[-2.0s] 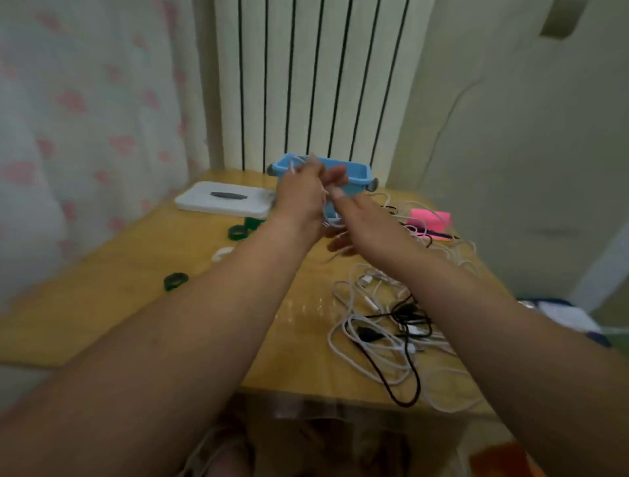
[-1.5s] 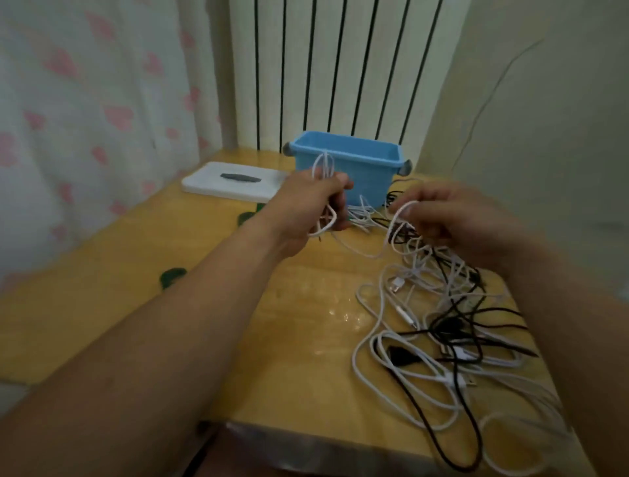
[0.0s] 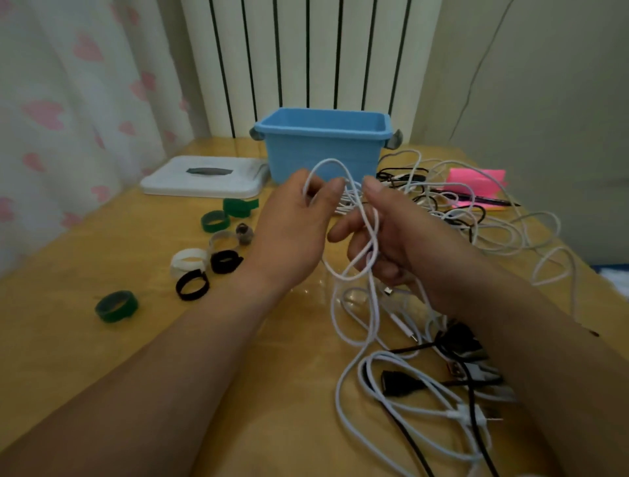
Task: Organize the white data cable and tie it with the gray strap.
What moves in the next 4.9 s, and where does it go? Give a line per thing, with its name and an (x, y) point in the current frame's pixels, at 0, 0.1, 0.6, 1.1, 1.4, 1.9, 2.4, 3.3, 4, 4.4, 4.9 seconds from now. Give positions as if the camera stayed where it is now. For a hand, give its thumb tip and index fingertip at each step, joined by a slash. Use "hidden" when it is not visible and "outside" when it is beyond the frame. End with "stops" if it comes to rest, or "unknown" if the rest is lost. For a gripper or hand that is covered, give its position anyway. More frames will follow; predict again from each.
white data cable: (358, 221) (354, 227) (331, 212) (287, 203) (363, 211) (359, 213) (324, 218) (331, 241) (288, 185) (349, 219) (317, 204)
left hand: (336, 177)/(328, 206) (335, 181)/(326, 199) (341, 179)/(357, 205) (313, 175)/(305, 209) (396, 225)/(392, 236) (379, 226)/(354, 255) (323, 182)/(352, 205) (343, 169)/(375, 204) (313, 181)/(316, 185) (377, 241)/(365, 237) (360, 180)/(364, 207)
right hand: (357, 184)/(335, 243) (348, 211)/(341, 242) (325, 233)/(331, 243) (459, 147)/(461, 153) (396, 180)/(393, 174) (433, 160)/(432, 150) (391, 186)/(387, 166) (351, 211)/(354, 190) (407, 209)/(403, 203) (394, 180)/(395, 183) (356, 214)/(350, 221)

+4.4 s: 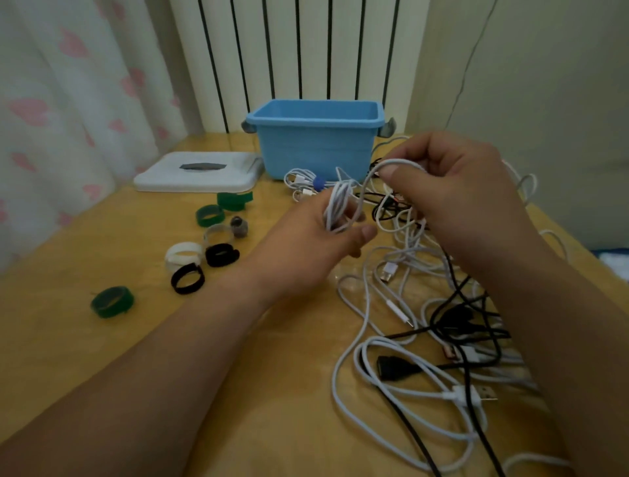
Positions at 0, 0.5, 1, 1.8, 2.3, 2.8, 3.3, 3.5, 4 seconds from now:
white data cable: (341, 207) (308, 193) (261, 191) (309, 188) (311, 198) (271, 182) (351, 209) (343, 203) (314, 183)
left hand: (370, 228)/(359, 225) (351, 166)/(356, 194) (261, 139)/(275, 171) (336, 185)/(344, 209) (330, 167)/(352, 182) (301, 148)/(303, 183) (383, 231)/(369, 239) (363, 217)/(352, 234) (343, 180)/(334, 214)
right hand: (385, 165)/(385, 168) (348, 201)/(342, 208) (393, 214)/(384, 205) (378, 181)/(390, 184) (322, 220)/(324, 211) (390, 192)/(386, 184) (397, 176)/(382, 160) (393, 175)/(384, 169) (380, 173)/(367, 157)

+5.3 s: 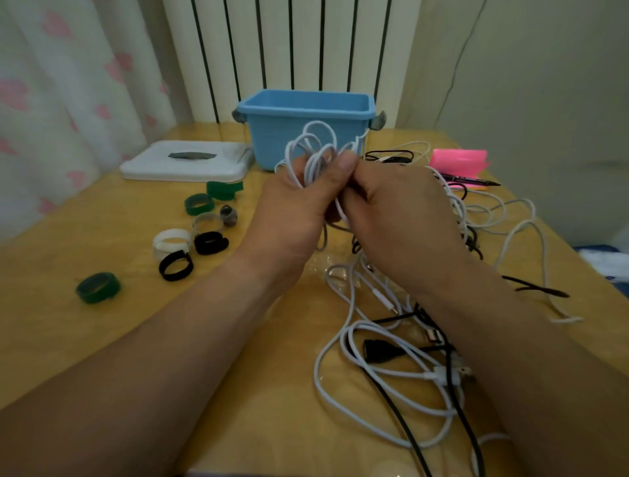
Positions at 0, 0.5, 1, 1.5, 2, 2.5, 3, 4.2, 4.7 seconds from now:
white data cable: (317, 169) (303, 157) (245, 157) (317, 173) (244, 150) (301, 168) (288, 155) (296, 188) (331, 233)
left hand: (346, 161)/(352, 181) (336, 152)/(352, 151) (246, 109)/(262, 137) (344, 181)/(339, 193) (271, 138)/(279, 153) (329, 167)/(327, 195) (318, 154)/(321, 159) (298, 134)/(328, 170) (354, 166)/(364, 242)
right hand: (343, 173)/(339, 187) (339, 185)/(341, 198) (355, 211)/(356, 215) (363, 171)/(374, 189) (356, 205)/(367, 195) (369, 161)/(406, 115) (373, 149)/(378, 132) (365, 152)/(354, 167) (333, 164)/(311, 169)

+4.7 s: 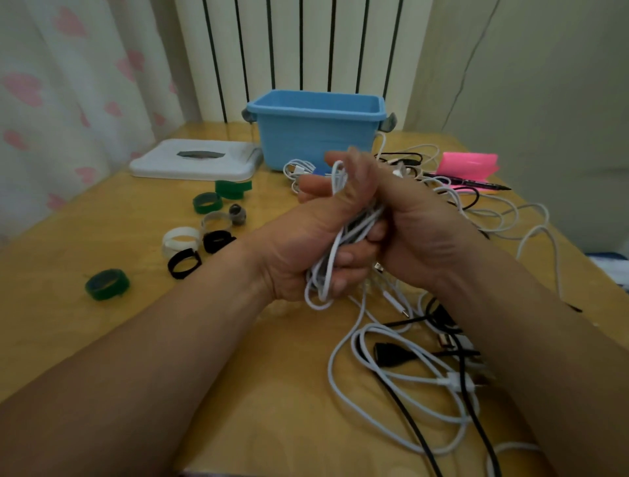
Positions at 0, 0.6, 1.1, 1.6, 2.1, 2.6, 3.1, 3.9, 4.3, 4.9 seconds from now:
white data cable: (344, 234) (382, 197) (355, 157) (324, 157) (221, 86) (47, 89) (87, 92) (290, 169) (288, 170) (244, 173)
gray strap: (237, 214) (237, 214) (237, 214) (237, 214) (237, 214) (237, 214) (241, 214) (321, 190) (327, 185) (340, 173)
translucent strap: (216, 222) (216, 222) (216, 222) (216, 222) (216, 222) (216, 222) (216, 222) (302, 228) (306, 202) (254, 216)
left hand: (371, 166)/(378, 243) (387, 205)/(387, 235) (358, 167)/(347, 208) (329, 179)/(333, 208) (254, 95)/(252, 155) (83, 75)/(105, 106) (112, 76)/(135, 111) (305, 191)/(304, 206) (299, 185)/(300, 201) (239, 206)/(238, 213)
right hand: (348, 164)/(323, 169) (392, 124)/(371, 151) (362, 40)/(353, 109) (302, 80)/(305, 120) (279, 181)/(267, 193) (259, 167)/(254, 165) (238, 217)/(241, 214) (334, 177)/(331, 181) (339, 179)/(336, 184) (351, 168)/(345, 174)

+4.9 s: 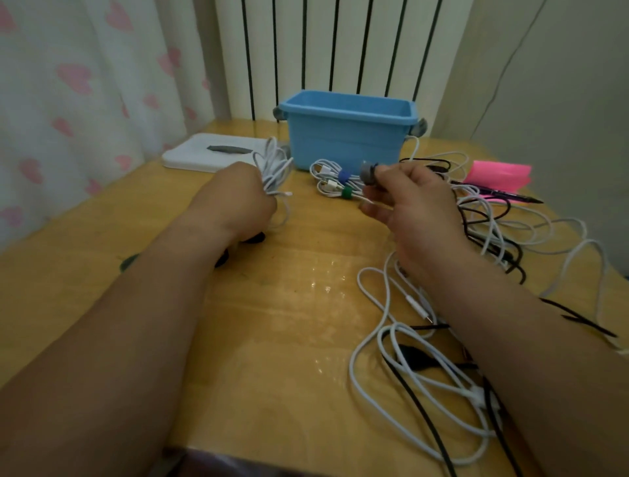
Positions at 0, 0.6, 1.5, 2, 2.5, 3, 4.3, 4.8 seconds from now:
white data cable: (273, 169) (323, 157) (308, 156) (292, 152) (315, 152) (353, 160) (344, 148) (342, 143)
gray strap: (370, 174) (358, 186) (337, 195) (328, 182) (328, 162) (331, 175) (336, 163) (340, 158)
left hand: (266, 201)/(264, 208) (355, 172)/(339, 191) (338, 163)/(338, 178) (325, 159)/(325, 174) (339, 181)/(334, 199) (357, 219)/(357, 217) (318, 140)/(348, 160) (327, 129)/(350, 159)
right hand: (381, 170)/(375, 176) (360, 179)/(360, 186) (346, 213)/(330, 195) (332, 202)/(331, 227) (345, 171)/(321, 174) (347, 170)/(351, 198) (354, 171)/(345, 183) (359, 170)/(348, 188)

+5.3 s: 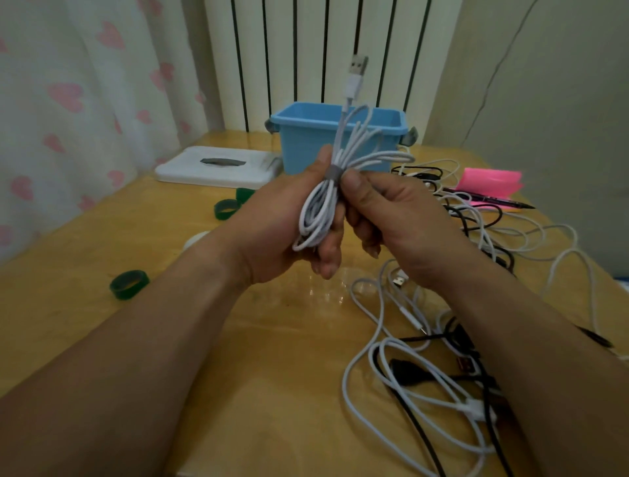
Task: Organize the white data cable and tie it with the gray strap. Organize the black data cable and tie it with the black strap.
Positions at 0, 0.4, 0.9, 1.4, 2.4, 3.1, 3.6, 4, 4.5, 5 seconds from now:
white data cable: (336, 172) (346, 180) (342, 170) (345, 177) (332, 205) (357, 228) stops
gray strap: (334, 174) (346, 177) (340, 170) (342, 179) (327, 210) hidden hidden hidden hidden (337, 211)
black data cable: (472, 359) (472, 359) (472, 359) (472, 359) (472, 359) (472, 359) (473, 358) (425, 277) (316, 221) (294, 236)
left hand: (333, 152)/(346, 222) (336, 159)/(355, 198) (328, 151)/(354, 187) (330, 156)/(340, 211) (275, 139)/(296, 173) (374, 212)/(362, 243) (373, 213)/(360, 244) (371, 178)/(382, 198) (321, 165)/(340, 185) (244, 134)/(273, 165)
right hand: (349, 174)/(350, 218) (349, 173)/(355, 218) (353, 162)/(344, 213) (352, 173)/(336, 186) (337, 211)/(334, 180) (499, 325)/(466, 318) (456, 334)/(454, 333) (433, 198)/(433, 202) (382, 163)/(383, 166) (310, 270)/(312, 260)

